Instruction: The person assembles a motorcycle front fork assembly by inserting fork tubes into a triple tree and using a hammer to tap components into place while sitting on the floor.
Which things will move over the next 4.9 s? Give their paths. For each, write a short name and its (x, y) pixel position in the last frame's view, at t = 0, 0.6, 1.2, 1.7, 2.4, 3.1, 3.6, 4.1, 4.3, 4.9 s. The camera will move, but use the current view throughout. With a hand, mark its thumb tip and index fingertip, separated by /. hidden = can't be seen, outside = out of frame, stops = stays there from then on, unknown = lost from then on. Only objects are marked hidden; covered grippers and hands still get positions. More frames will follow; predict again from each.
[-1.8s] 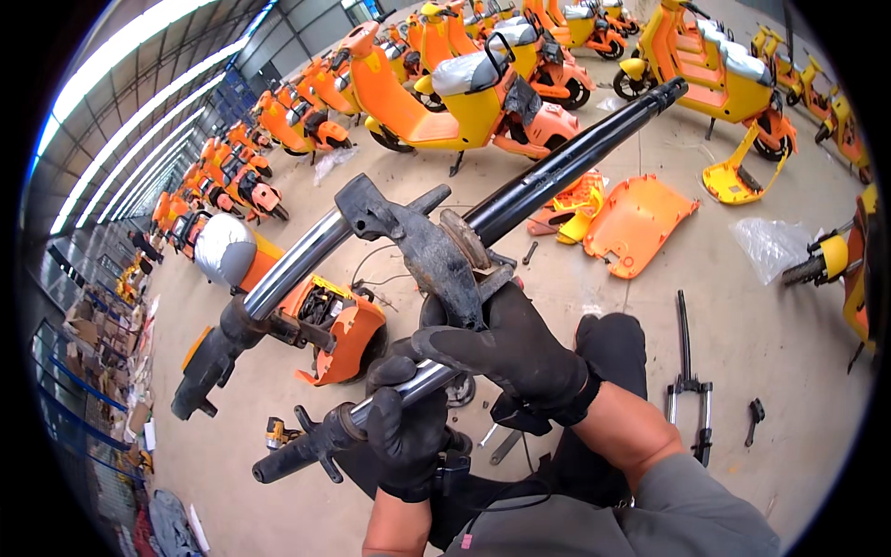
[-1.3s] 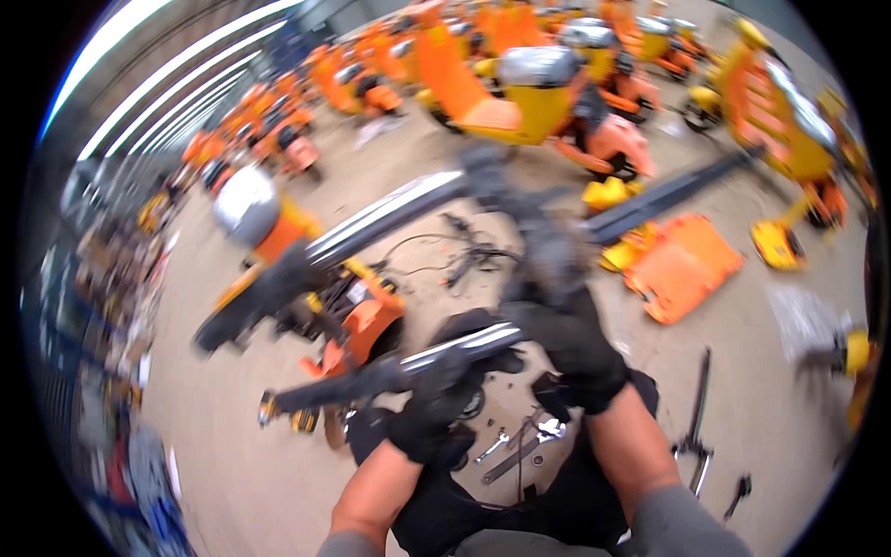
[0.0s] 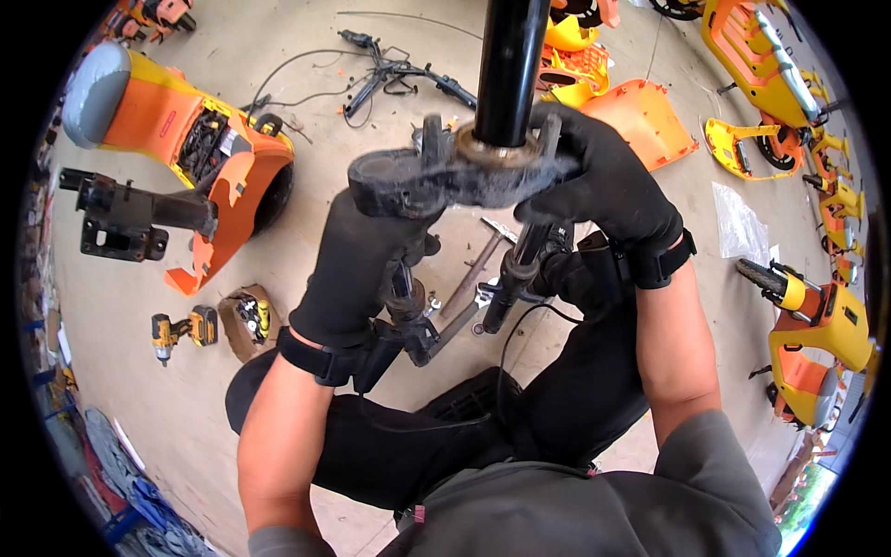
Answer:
worn front fork assembly with black steering stem: (480, 178) (470, 133) (461, 136) (468, 136) (452, 135) (453, 143) (448, 147) (487, 168) (504, 192) (467, 125)
left hand: (429, 220)/(429, 186) (446, 242)/(447, 190) (427, 261)/(432, 208) (403, 204)/(426, 191) (350, 170)/(397, 178) (343, 175)/(404, 172) (347, 169)/(417, 173) (387, 180)/(429, 188) (442, 205)/(447, 196) (366, 152)/(419, 169)
right hand: (519, 205)/(508, 127) (514, 140)/(494, 156) (513, 151)/(487, 159) (500, 151)/(490, 166) (511, 153)/(493, 152) (537, 165)/(525, 152) (545, 169)/(530, 160) (569, 154)/(547, 156) (582, 158)/(556, 145) (561, 162)/(534, 123)

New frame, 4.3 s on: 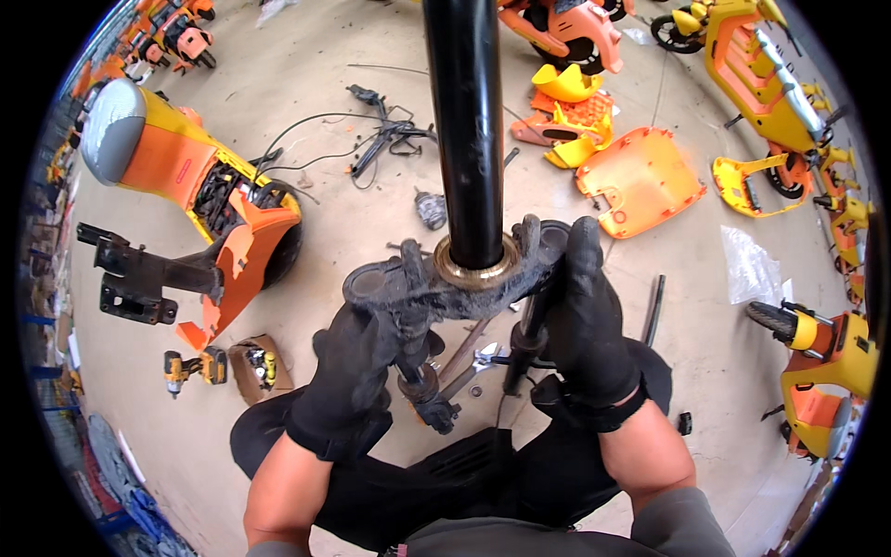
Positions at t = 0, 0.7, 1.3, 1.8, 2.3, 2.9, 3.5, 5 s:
worn front fork assembly with black steering stem: (466, 295) (421, 241) (422, 229) (437, 267) (439, 275) (437, 277) (461, 261) (485, 250)
left hand: (401, 315)/(417, 294) (325, 277)/(379, 283) (329, 265)/(388, 278) (383, 299)/(402, 285) (421, 328)/(406, 292) (381, 355)/(382, 305) (446, 355)/(408, 290) (504, 396)/(442, 311)
right hand: (548, 255)/(525, 239) (510, 277)/(499, 221) (493, 288)/(486, 230) (483, 287)/(505, 211) (474, 265)/(487, 234) (472, 292)/(479, 234) (510, 269)/(510, 213) (551, 264)/(501, 229)

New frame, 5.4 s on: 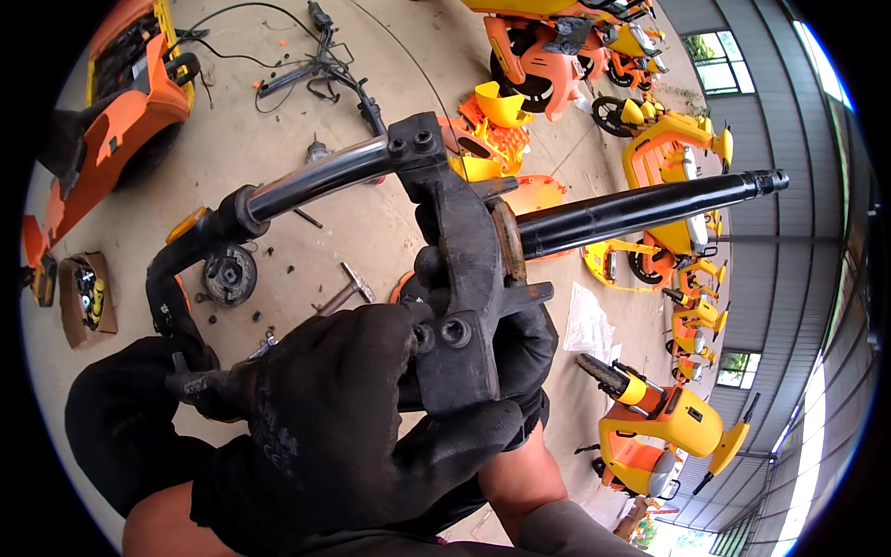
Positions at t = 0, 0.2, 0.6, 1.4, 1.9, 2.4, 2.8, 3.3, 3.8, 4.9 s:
worn front fork assembly with black steering stem: (469, 248) (479, 253) (467, 249) (457, 256) (463, 260) (470, 260) (466, 259) (464, 258) (464, 260) (453, 260)
left hand: (469, 421)/(426, 321) (458, 413)/(425, 324) (450, 419)/(428, 334) (430, 432)/(417, 325) (422, 441)/(406, 318) (448, 436)/(422, 321) (461, 436)/(420, 318) (457, 443)/(419, 320) (443, 437)/(409, 320) (445, 427)/(422, 326)
right hand: (532, 290)/(456, 225) (531, 293)/(464, 226) (520, 284)/(452, 227) (512, 284)/(447, 226) (514, 296)/(466, 223) (522, 292)/(453, 235) (524, 295)/(458, 237) (521, 297)/(455, 233) (519, 298)/(452, 234) (491, 283)/(466, 221)

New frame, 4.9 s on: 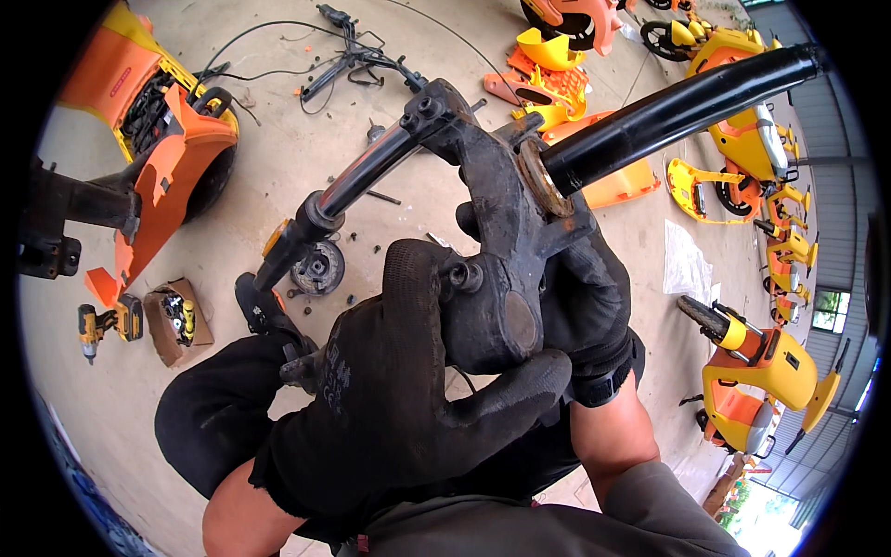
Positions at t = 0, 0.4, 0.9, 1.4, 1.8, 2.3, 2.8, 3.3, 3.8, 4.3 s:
worn front fork assembly with black steering stem: (507, 206) (507, 206) (509, 207) (498, 201) (486, 209) (463, 210) (438, 221) (440, 228) (363, 175) (353, 163)
right hand: (553, 224)/(520, 165) (553, 223)/(517, 166) (553, 224)/(520, 168) (548, 216)/(512, 156) (550, 216)/(502, 151) (541, 217)/(493, 164) (504, 242)/(519, 165) (493, 228)/(504, 176) (399, 201)/(463, 138) (434, 218)/(423, 190)

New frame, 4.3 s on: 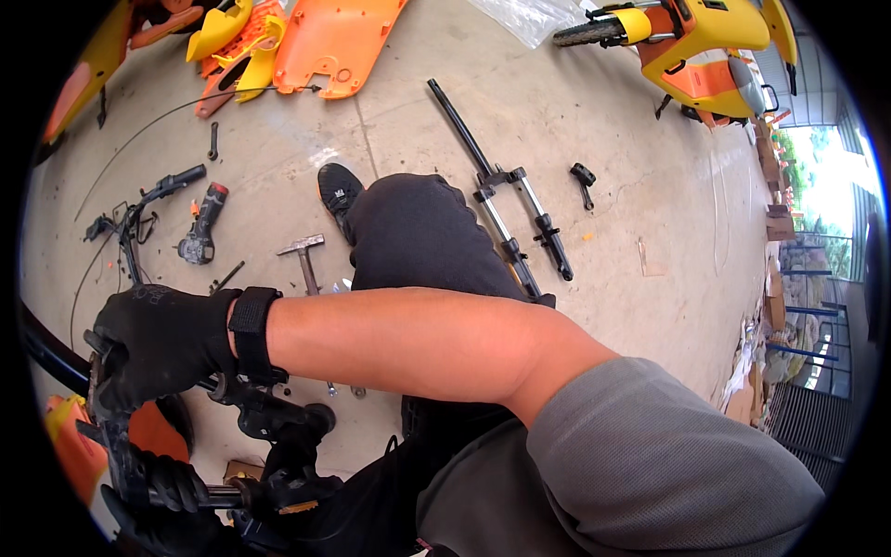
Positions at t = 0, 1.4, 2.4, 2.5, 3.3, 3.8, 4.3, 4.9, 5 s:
worn front fork assembly with black steering stem: (111, 411) (132, 394) (127, 389) (128, 391) (134, 384) (131, 377) stops
left hand: (117, 475)/(129, 441) (165, 454)/(142, 439) (132, 478)/(135, 430) (132, 480)/(134, 427) (135, 441)/(139, 405) (137, 440)/(153, 408) (142, 436)/(154, 410) (128, 433)/(144, 397) (127, 433)/(144, 395)
right hand: (121, 416)/(127, 378) (113, 378)/(107, 330) (121, 362)/(122, 312) (122, 359)/(128, 316) (127, 384)/(140, 352) (135, 385)/(157, 379) (144, 383)/(155, 377) (131, 386)/(135, 374) (132, 387)/(137, 375)

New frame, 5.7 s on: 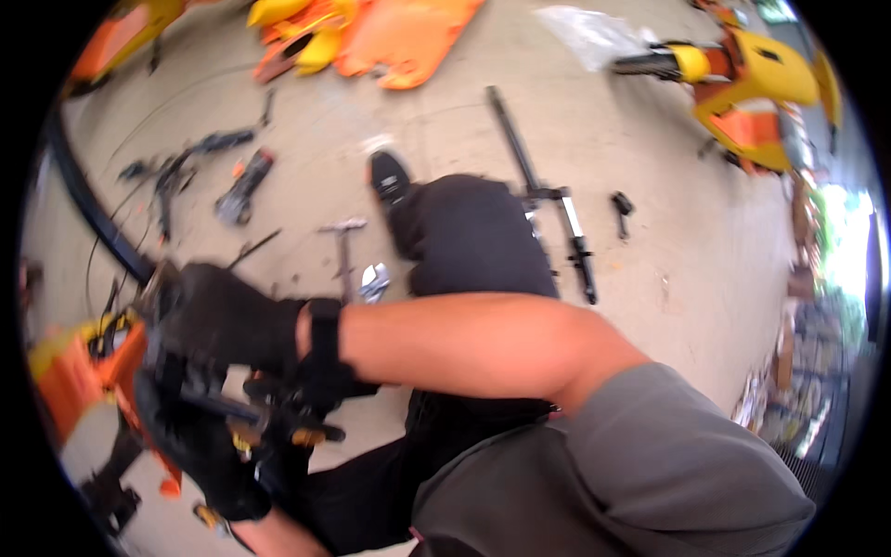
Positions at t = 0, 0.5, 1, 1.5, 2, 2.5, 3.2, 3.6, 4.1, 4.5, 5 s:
worn front fork assembly with black steering stem: (161, 327) (177, 306) (201, 291) (217, 295) (235, 301) (239, 298) (241, 296) (246, 299) (244, 303) stops
left hand: (154, 385)/(156, 341) (189, 369)/(183, 338) (202, 333)/(219, 316) (224, 333)/(237, 309) (243, 336)/(251, 316) (247, 326)/(227, 296) (259, 327)/(227, 289) (263, 334)/(230, 289) (262, 337)/(224, 292) (262, 331)/(219, 287) (264, 337)/(221, 294)
right hand: (169, 325)/(174, 323) (215, 309)/(196, 302) (217, 291)/(221, 278) (235, 298)/(233, 275) (248, 304)/(241, 279) (252, 305)/(248, 273) (250, 290)/(244, 254) (249, 297)/(244, 258) (242, 298)/(250, 261) (241, 287)/(242, 253) (243, 298)/(240, 258)

